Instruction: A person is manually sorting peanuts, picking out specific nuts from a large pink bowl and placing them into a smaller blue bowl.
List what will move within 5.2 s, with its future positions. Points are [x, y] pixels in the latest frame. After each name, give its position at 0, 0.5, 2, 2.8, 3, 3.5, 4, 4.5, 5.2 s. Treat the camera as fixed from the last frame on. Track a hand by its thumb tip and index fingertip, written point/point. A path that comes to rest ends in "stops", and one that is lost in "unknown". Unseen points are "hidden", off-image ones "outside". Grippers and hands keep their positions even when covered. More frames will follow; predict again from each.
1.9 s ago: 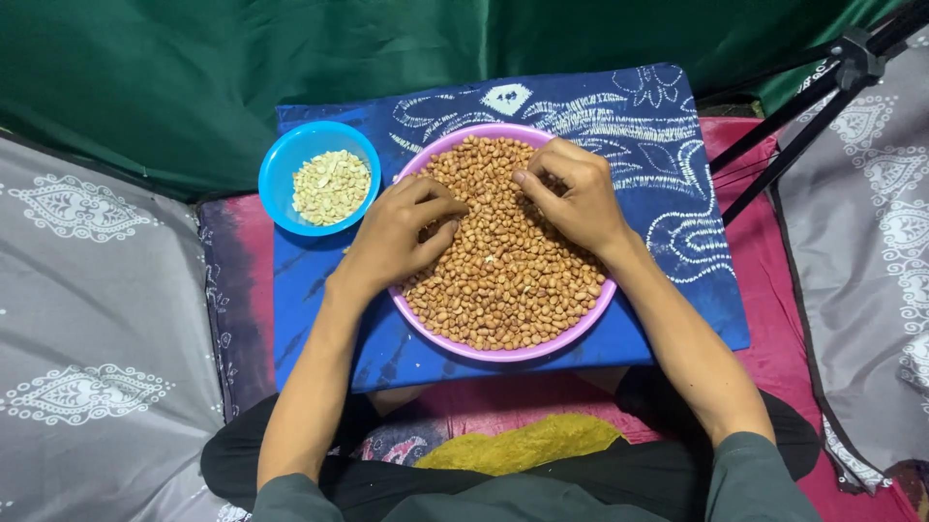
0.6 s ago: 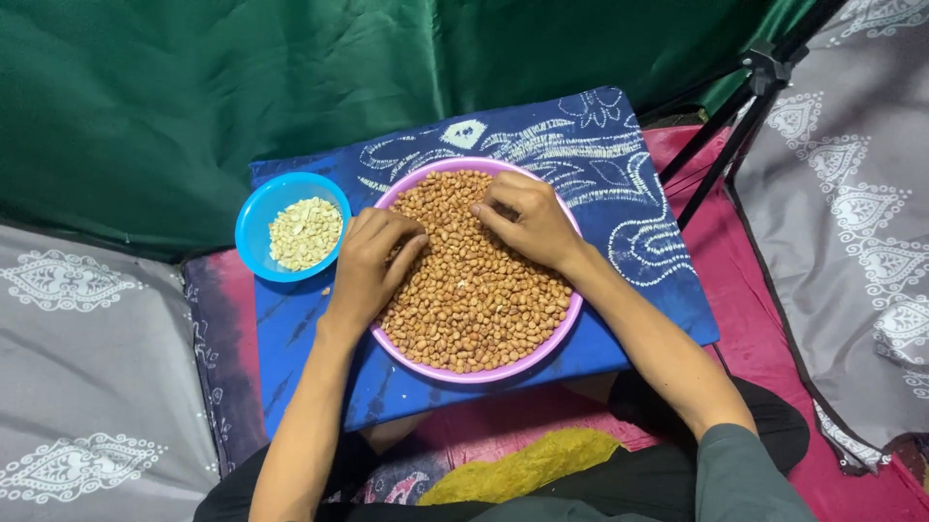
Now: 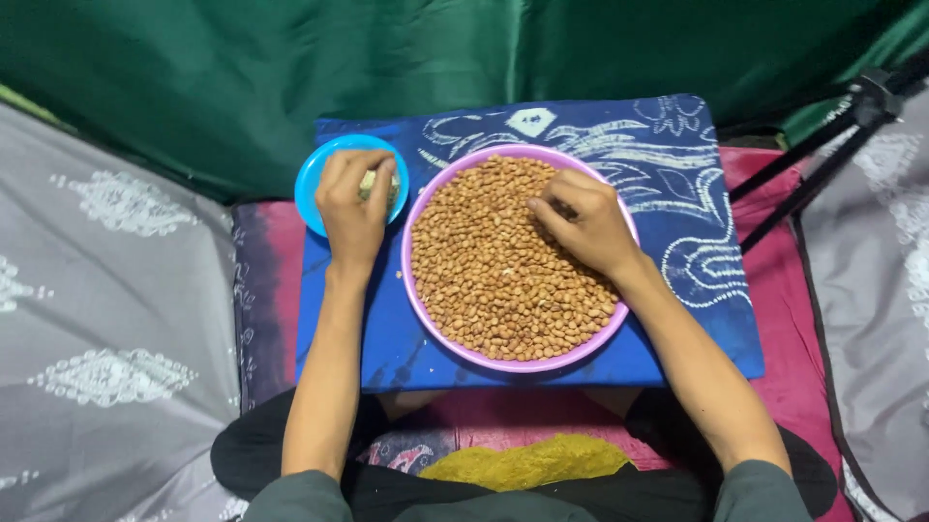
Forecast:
left hand: [388, 159]/[393, 159] [355, 150]/[362, 144] [505, 222]/[536, 208] [533, 267]/[543, 251] [530, 264]/[541, 248] [529, 262]/[538, 248] [529, 247]/[538, 236] [523, 227]/[525, 214] [518, 216]/[506, 201]
right hand: [532, 202]/[545, 213] [533, 199]/[545, 209] [546, 207]/[541, 209] [580, 248]/[564, 242] [572, 255]/[563, 246] [564, 260]/[551, 244] [544, 224]/[537, 218] [526, 225]/[527, 217] [530, 217]/[518, 211]

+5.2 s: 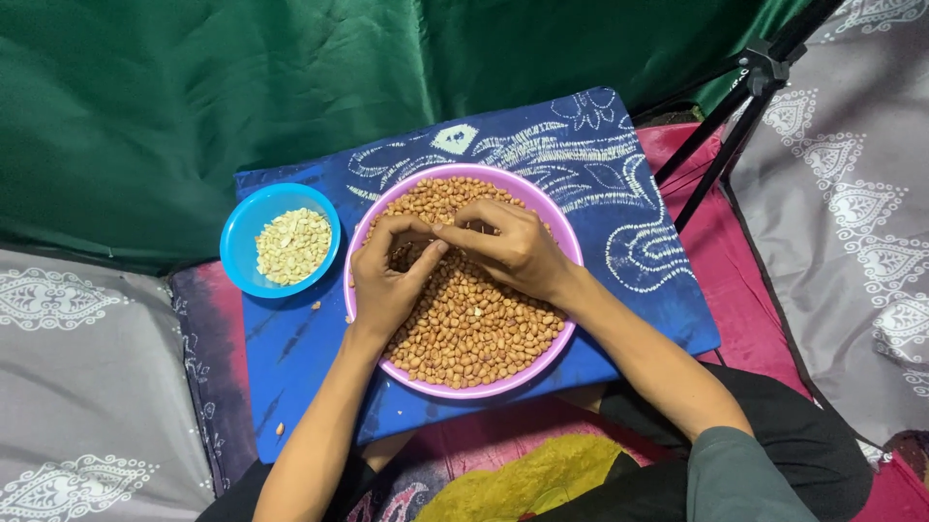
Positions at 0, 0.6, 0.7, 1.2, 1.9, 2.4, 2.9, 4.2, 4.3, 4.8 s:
left hand: [441, 241]/[425, 230] [449, 247]/[431, 229] [446, 245]/[429, 229] [447, 245]/[437, 233] [452, 248]/[438, 225] [442, 244]/[440, 228] [305, 213]/[315, 212] [443, 285]/[431, 288] [442, 287]/[435, 288] [423, 209]/[433, 199]
right hand: [454, 239]/[439, 237] [453, 249]/[449, 245] [453, 244]/[446, 242] [457, 241]/[447, 242] [455, 242]/[449, 241] [457, 244]/[453, 242] [454, 244]/[452, 242] [498, 309]/[493, 306] [503, 313]/[489, 308] [434, 221]/[442, 217]

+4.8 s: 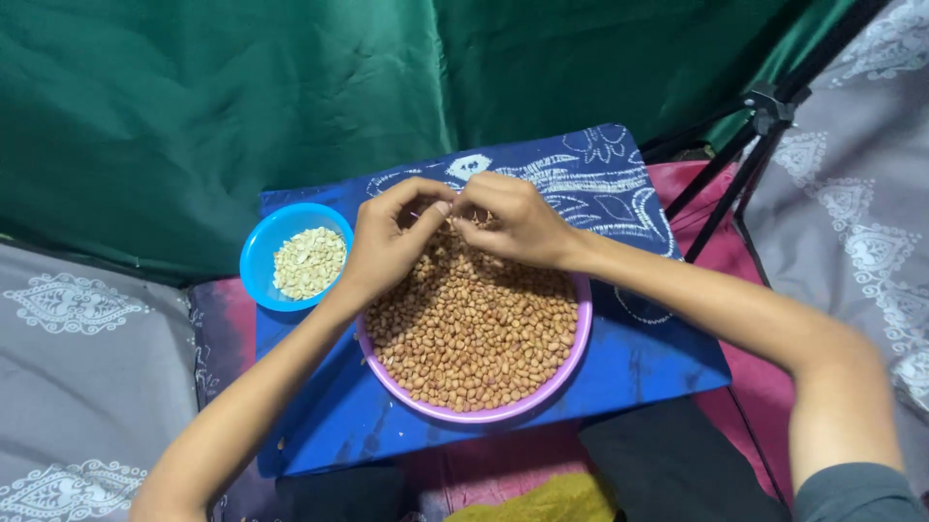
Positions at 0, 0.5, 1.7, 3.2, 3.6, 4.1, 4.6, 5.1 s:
pale peanut: [450, 206] [446, 227] [445, 226] hidden hidden hidden hidden hidden
left hand: [444, 207]/[453, 198] [448, 230]/[447, 208] [443, 229]/[440, 207] [297, 239]/[303, 235] [391, 250]/[398, 242] [429, 265]/[436, 245] [453, 280]/[431, 229] [519, 296]/[506, 247]
right hand: [453, 220]/[460, 216] [446, 230]/[448, 224] [444, 230]/[444, 223] [472, 206]/[471, 209] [452, 249]/[452, 244] [453, 262]/[454, 251] [491, 229]/[491, 230] [493, 228]/[486, 222]

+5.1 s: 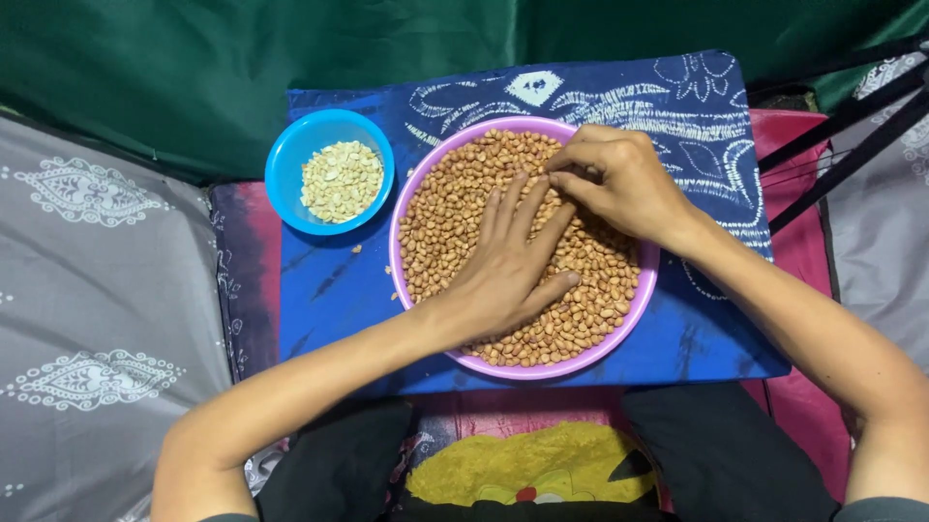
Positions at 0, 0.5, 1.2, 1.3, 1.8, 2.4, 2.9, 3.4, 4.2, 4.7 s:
pale peanut: hidden hidden [544, 190] [541, 191] [538, 197] [498, 187] hidden hidden hidden hidden
left hand: [578, 274]/[570, 209] [487, 215]/[501, 202] [544, 194]/[533, 172] [541, 197]/[531, 171] [531, 202]/[528, 181] [497, 196]/[497, 179] [488, 223]/[491, 211] [363, 151]/[364, 146] [454, 200]/[463, 175] [538, 288]/[537, 187]
right hand: [555, 179]/[549, 170] [561, 187]/[556, 181] [548, 192]/[544, 191] [548, 192]/[542, 191] [546, 199]/[540, 194] [551, 197]/[548, 193] [554, 214]/[546, 202] [554, 210]/[548, 201] [569, 181]/[558, 175] [559, 192]/[549, 188]

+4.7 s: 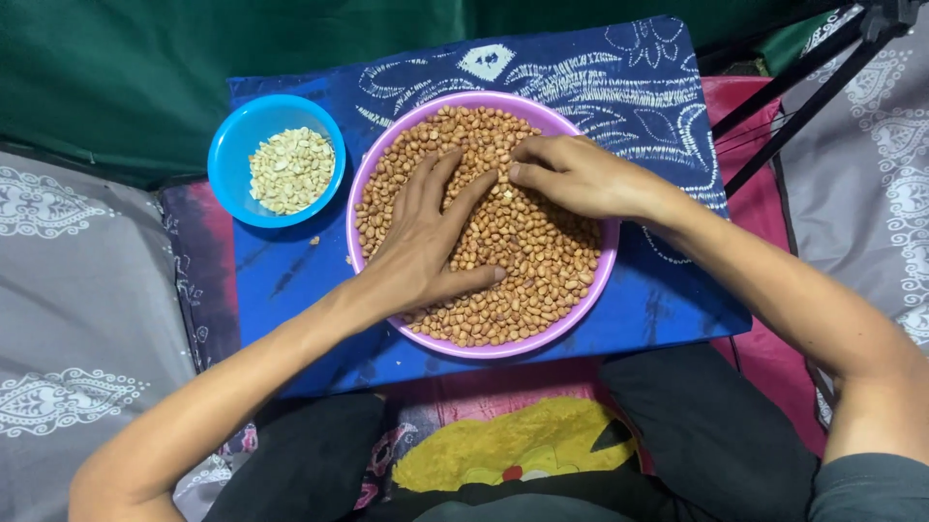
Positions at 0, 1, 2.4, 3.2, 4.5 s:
pale peanut: [502, 175] [488, 178] [475, 180] [268, 159] hidden
left hand: [505, 274]/[493, 170] [478, 209]/[480, 197] [478, 187]/[483, 184] [259, 163]/[258, 162] [489, 172]/[485, 144]
right hand: [515, 174]/[507, 170] [507, 175]/[481, 180] [484, 183]/[479, 181] [506, 158]/[514, 149] [491, 149]/[487, 146]

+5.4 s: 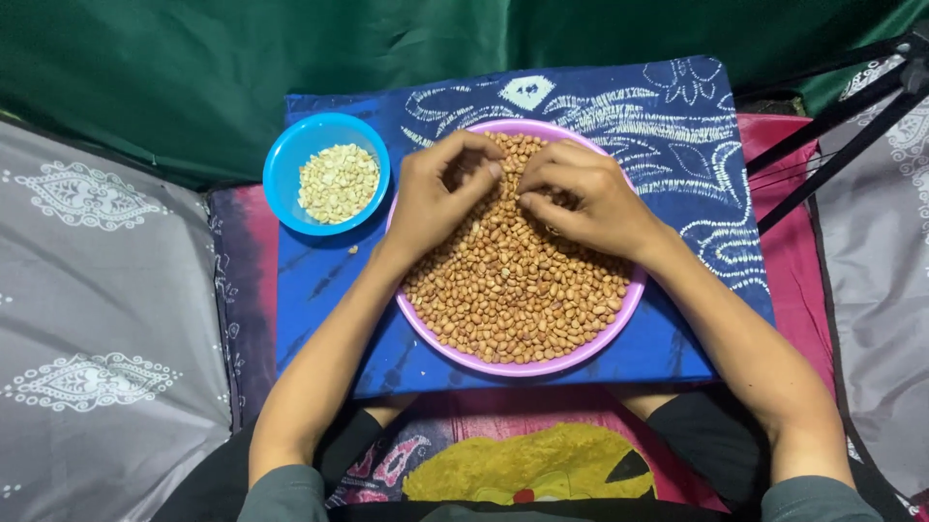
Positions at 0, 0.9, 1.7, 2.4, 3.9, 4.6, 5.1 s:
pale peanut: [499, 162] [487, 161] [465, 147] hidden hidden hidden hidden
left hand: [499, 169]/[501, 155] [487, 169]/[492, 155] [462, 143]/[464, 144] [315, 106]/[324, 123] [521, 196]/[524, 186] [478, 153]/[469, 175] [313, 95]/[333, 120]
right hand: [524, 198]/[522, 193] [529, 219]/[517, 206] [516, 209]/[518, 207] [530, 193]/[523, 188] [531, 199]/[521, 191] [536, 185]/[527, 177] [536, 181]/[531, 174]

